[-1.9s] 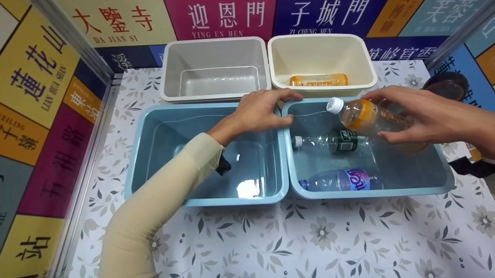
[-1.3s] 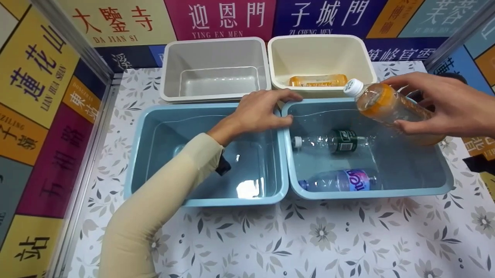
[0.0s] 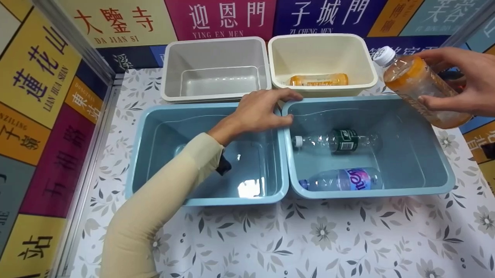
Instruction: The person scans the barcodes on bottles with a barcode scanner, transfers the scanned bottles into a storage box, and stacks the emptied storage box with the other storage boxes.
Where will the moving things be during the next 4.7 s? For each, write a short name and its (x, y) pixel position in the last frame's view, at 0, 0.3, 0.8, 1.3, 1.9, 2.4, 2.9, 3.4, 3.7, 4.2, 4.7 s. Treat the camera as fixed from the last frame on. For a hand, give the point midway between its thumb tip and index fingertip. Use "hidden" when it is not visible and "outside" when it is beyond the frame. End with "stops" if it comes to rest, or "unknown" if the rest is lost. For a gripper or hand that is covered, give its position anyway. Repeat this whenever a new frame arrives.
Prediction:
orange-labeled bottle with white cap: (423, 87) (427, 84) (437, 85) (447, 87) (451, 91) (452, 92) (453, 93) (452, 92) (448, 91) (439, 86) (418, 74)
right hand: (420, 73) (425, 71) (435, 69) (447, 70) (449, 75) (450, 77) (452, 78) (452, 77) (449, 77) (441, 73) (422, 63)

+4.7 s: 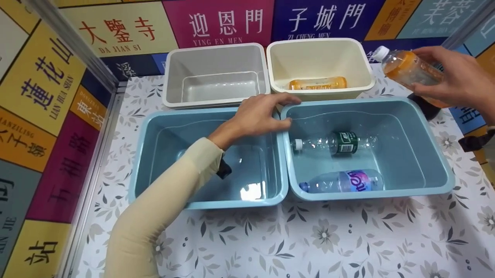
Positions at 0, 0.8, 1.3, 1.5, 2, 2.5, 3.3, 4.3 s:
orange-labeled bottle with white cap: (415, 76) (374, 63) (355, 63) (346, 64) (331, 66) (323, 70) (316, 74) (310, 82)
right hand: (419, 64) (378, 57) (361, 59) (353, 60) (336, 64) (330, 68) (325, 72) (322, 74)

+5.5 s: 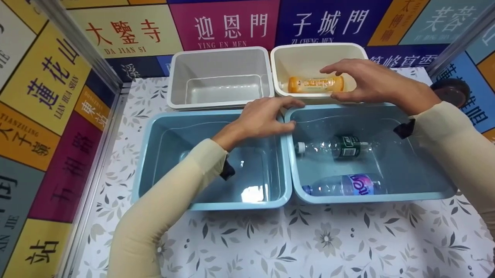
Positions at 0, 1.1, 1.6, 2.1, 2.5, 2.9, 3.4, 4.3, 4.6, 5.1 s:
right hand: (331, 83) (353, 100) (358, 106) (360, 112) (356, 121) (350, 130) (342, 141) (333, 163) (334, 167) (335, 173)

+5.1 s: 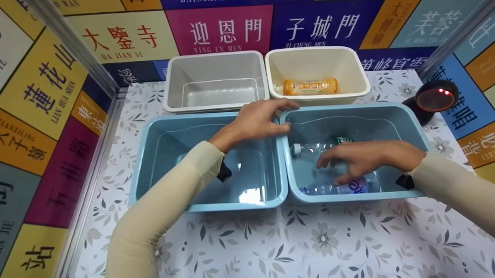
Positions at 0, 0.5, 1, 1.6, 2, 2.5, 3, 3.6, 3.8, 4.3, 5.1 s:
clear bottle with purple label and blue cap: (341, 188) (341, 188) (339, 183) (343, 167) (345, 157) (350, 143) (357, 135) (364, 126) (369, 121) (376, 109) (405, 90)
right hand: (330, 173) (337, 182) (336, 178) (343, 160) (347, 150) (353, 136) (359, 124) (369, 112) (373, 109) (384, 100) (415, 80)

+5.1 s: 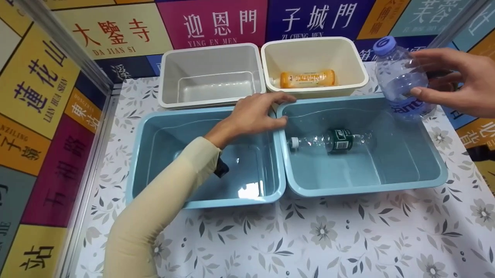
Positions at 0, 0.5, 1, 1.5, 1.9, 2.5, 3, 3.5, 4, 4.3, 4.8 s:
clear bottle with purple label and blue cap: (403, 80) (418, 72) (430, 75) (435, 78) (435, 82) (436, 83) (434, 85) (433, 87) (432, 87) (432, 83) (430, 78)
right hand: (413, 70) (428, 61) (439, 61) (444, 66) (444, 69) (442, 73) (442, 76) (442, 78) (440, 78) (441, 74) (437, 69)

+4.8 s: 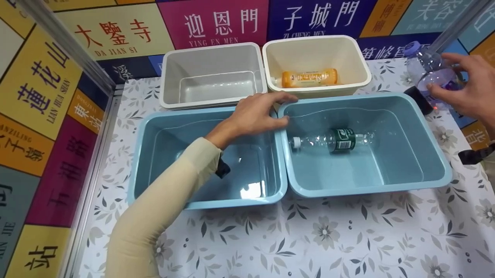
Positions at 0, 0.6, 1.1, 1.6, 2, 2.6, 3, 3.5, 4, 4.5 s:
clear bottle with purple label and blue cap: (435, 76) (422, 62) (399, 56) (379, 54) (366, 52) (341, 52) (325, 50) (301, 48) (286, 45) (268, 43)
right hand: (441, 67) (431, 55) (409, 51) (389, 49) (376, 48) (352, 49) (335, 48) (311, 46) (295, 42) (279, 40)

